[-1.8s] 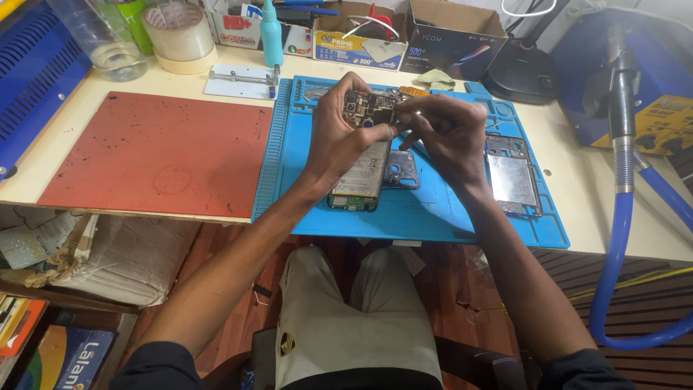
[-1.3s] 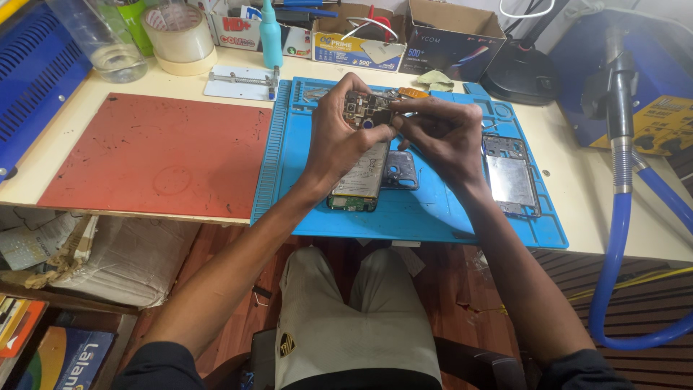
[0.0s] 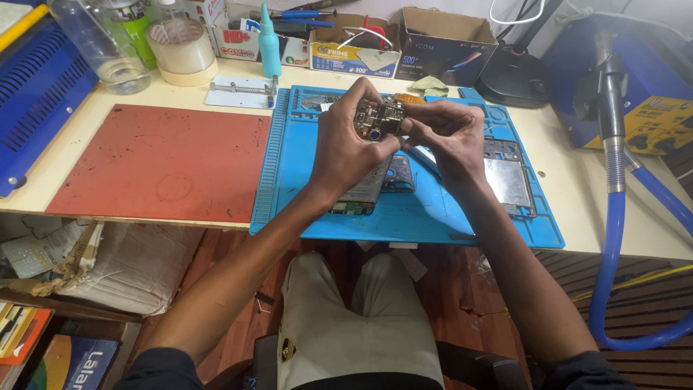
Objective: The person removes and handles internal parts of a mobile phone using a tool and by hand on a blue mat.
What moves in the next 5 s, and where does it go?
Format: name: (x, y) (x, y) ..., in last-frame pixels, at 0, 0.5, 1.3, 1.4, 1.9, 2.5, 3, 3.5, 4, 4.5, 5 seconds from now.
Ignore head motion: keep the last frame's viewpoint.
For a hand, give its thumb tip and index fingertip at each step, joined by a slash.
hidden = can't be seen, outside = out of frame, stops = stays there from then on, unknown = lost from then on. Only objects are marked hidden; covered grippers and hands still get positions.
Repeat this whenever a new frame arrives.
thin black tweezers: hidden hidden hidden (450, 145) (453, 144) (467, 86) (467, 90) (462, 95) (460, 98) stops
left hand: (398, 137)/(375, 112) (405, 139)/(386, 108) (406, 130)/(390, 102) (400, 128)/(393, 104) (401, 129)/(398, 109) (400, 126)/(397, 107) (398, 124)/(392, 105) stops
right hand: (404, 124)/(404, 108) (408, 128)/(415, 113) (411, 123)/(409, 106) (446, 103)/(437, 86) (452, 145)/(444, 140) (484, 70)/(478, 73) (440, 99)/(448, 91) (433, 106)/(444, 96) (426, 108)/(438, 100) stops

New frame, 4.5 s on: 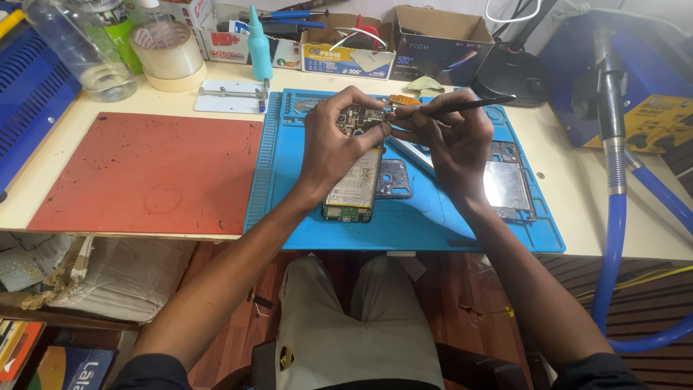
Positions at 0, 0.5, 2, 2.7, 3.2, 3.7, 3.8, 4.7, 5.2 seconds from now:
thin black tweezers: (454, 107) (455, 109) (451, 113) (447, 122) (443, 121) (448, 110) (448, 110) (453, 116) (455, 118)
right hand: (418, 117)/(430, 108) (423, 119)/(434, 109) (418, 119)/(428, 112) (412, 123)/(425, 116) (405, 123)/(419, 116) (416, 115)/(429, 107) (417, 116)/(430, 106) (424, 117)/(436, 111) (422, 119)/(437, 114)

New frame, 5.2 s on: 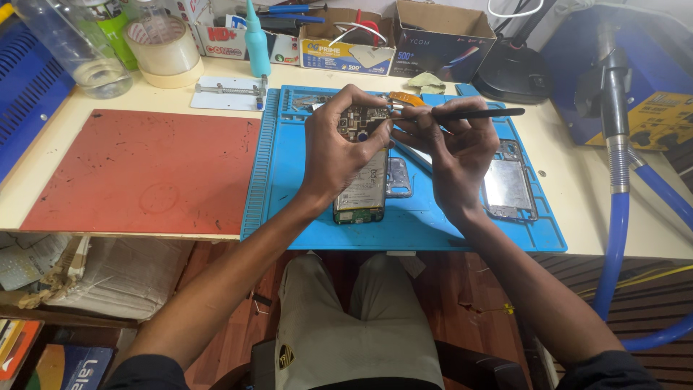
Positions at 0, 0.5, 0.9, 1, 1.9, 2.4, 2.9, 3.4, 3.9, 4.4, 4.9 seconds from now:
thin black tweezers: (458, 115) (461, 116) (462, 117) (463, 117) (455, 136) (457, 130) (461, 125) (462, 125) stops
right hand: (424, 116)/(439, 110) (428, 117)/(442, 110) (430, 117)/(447, 110) (431, 119)/(447, 110) (413, 128)/(429, 122) (417, 124)/(434, 118) (426, 120)/(442, 118) (426, 119)/(445, 114) (427, 120)/(444, 117) (425, 119)/(442, 112) (431, 119)/(448, 113)

